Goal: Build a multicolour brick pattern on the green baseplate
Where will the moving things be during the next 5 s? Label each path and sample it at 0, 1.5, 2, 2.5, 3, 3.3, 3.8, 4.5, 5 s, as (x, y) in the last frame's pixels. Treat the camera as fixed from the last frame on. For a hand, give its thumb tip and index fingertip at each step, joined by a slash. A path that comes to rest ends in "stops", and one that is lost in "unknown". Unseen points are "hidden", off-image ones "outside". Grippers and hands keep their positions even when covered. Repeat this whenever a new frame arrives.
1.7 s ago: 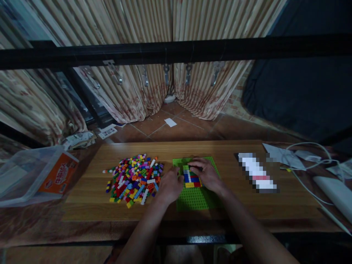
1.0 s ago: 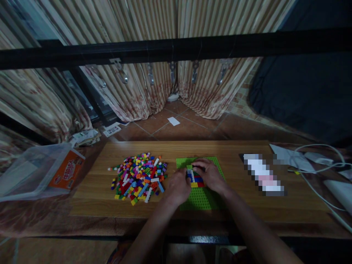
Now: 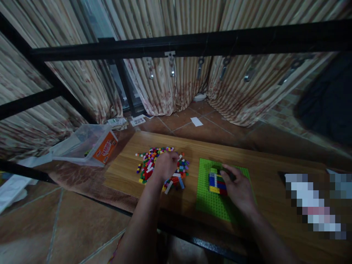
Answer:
small dark brick: hidden hidden hidden (208, 170) (214, 180) (230, 173) (221, 169) stops
left hand: (175, 161)/(181, 161) (151, 153)/(153, 150) (152, 151)/(154, 151) (212, 172)/(212, 172) (217, 180)/(217, 183) (198, 170)/(200, 174) (188, 170)/(188, 171) stops
right hand: (223, 171)/(221, 166) (219, 173)/(217, 170) (219, 172)/(216, 170) (208, 180)/(208, 169) (215, 184)/(212, 184) (232, 178)/(228, 172) (224, 171)/(220, 168) (222, 172)/(219, 169) (221, 172)/(217, 169)

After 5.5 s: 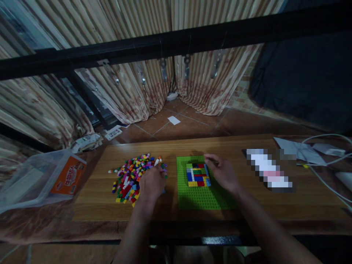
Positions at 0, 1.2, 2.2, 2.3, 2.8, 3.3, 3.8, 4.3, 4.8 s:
orange brick: hidden hidden (153, 190) (153, 190) (154, 189) (188, 178) (209, 165) (204, 164) (201, 163)
left hand: (162, 173)/(163, 174) (140, 164)/(142, 171) (129, 163)/(133, 169) (130, 163)/(134, 169) (130, 164)/(134, 169) (155, 165)/(158, 170) (184, 174)/(185, 173) (185, 173)/(184, 168) (187, 175)/(186, 169)
right hand: (206, 159)/(203, 156) (166, 196)/(163, 196) (163, 195)/(157, 190) (162, 194)/(154, 189) (157, 189)/(151, 186) (190, 181)/(188, 173) (209, 167)/(209, 164) (206, 164)/(203, 162) (202, 163)/(200, 163)

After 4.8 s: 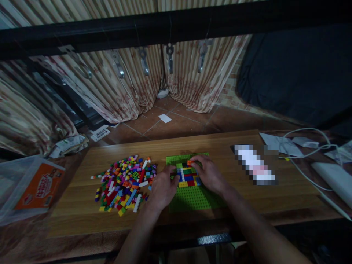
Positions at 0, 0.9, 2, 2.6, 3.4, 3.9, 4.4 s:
long light blue brick: (152, 191) (152, 191) (152, 191) (152, 191) (150, 193) (154, 186) (199, 164)
left hand: (176, 176)/(176, 169) (180, 179)/(178, 172) (180, 179)/(178, 171) (181, 181)/(178, 173) (130, 161)/(135, 158) (125, 163)/(130, 160) (171, 176)/(173, 175)
right hand: (192, 163)/(190, 163) (190, 165)/(187, 168) (187, 161)/(186, 166) (187, 163)/(186, 166) (154, 197)/(152, 195) (159, 190)/(154, 184) (202, 167)/(200, 166)

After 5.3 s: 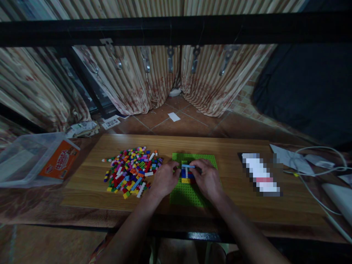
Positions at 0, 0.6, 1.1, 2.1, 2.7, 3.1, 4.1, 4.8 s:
white brick: (149, 174) (149, 174) (149, 174) (149, 174) (149, 174) (149, 174) (149, 174) (162, 181)
left hand: (179, 170)/(180, 168) (179, 168)/(182, 167) (181, 165)/(183, 168) (182, 162)/(183, 167) (182, 163)/(184, 167) (183, 164)/(184, 167) (119, 141)/(128, 148) (131, 143)/(136, 144)
right hand: (193, 168)/(189, 168) (192, 167)/(190, 165) (192, 166)/(191, 164) (193, 163)/(192, 161) (192, 163)/(191, 161) (191, 164)/(191, 162) (162, 181)/(160, 179) (164, 182)/(164, 183)

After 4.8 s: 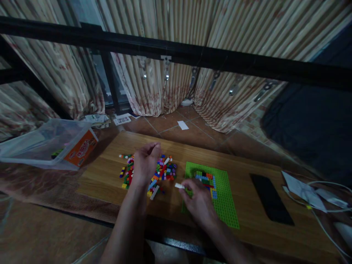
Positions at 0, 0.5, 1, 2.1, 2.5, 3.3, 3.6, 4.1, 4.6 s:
white brick: (179, 186) (214, 181) (206, 181) (209, 182) stops
left hand: (161, 145)/(163, 145) (199, 182)/(196, 175) (199, 183)/(197, 176) (198, 184)/(197, 178) (198, 184)/(198, 179) (198, 185)/(197, 180) (174, 168)/(172, 168) (164, 167)/(165, 167) (206, 180)/(205, 180)
right hand: (182, 187)/(181, 189) (218, 182)/(216, 184) (207, 182)/(211, 183) (212, 178)/(214, 183) (211, 178)/(213, 184) (210, 183)/(213, 188) (215, 180)/(213, 187) (222, 173)/(219, 180) (217, 180)/(213, 184)

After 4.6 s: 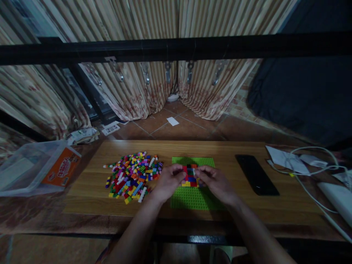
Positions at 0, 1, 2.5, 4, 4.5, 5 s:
red brick: (185, 169) (198, 171) (198, 174) stops
left hand: (187, 173)/(187, 174) (182, 173)/(180, 166) (183, 179)/(184, 172) (136, 167)/(142, 165) (113, 185)/(117, 181) (121, 174)/(121, 174)
right hand: (196, 171)/(195, 176) (201, 176)/(199, 173) (196, 169)/(200, 176) unknown

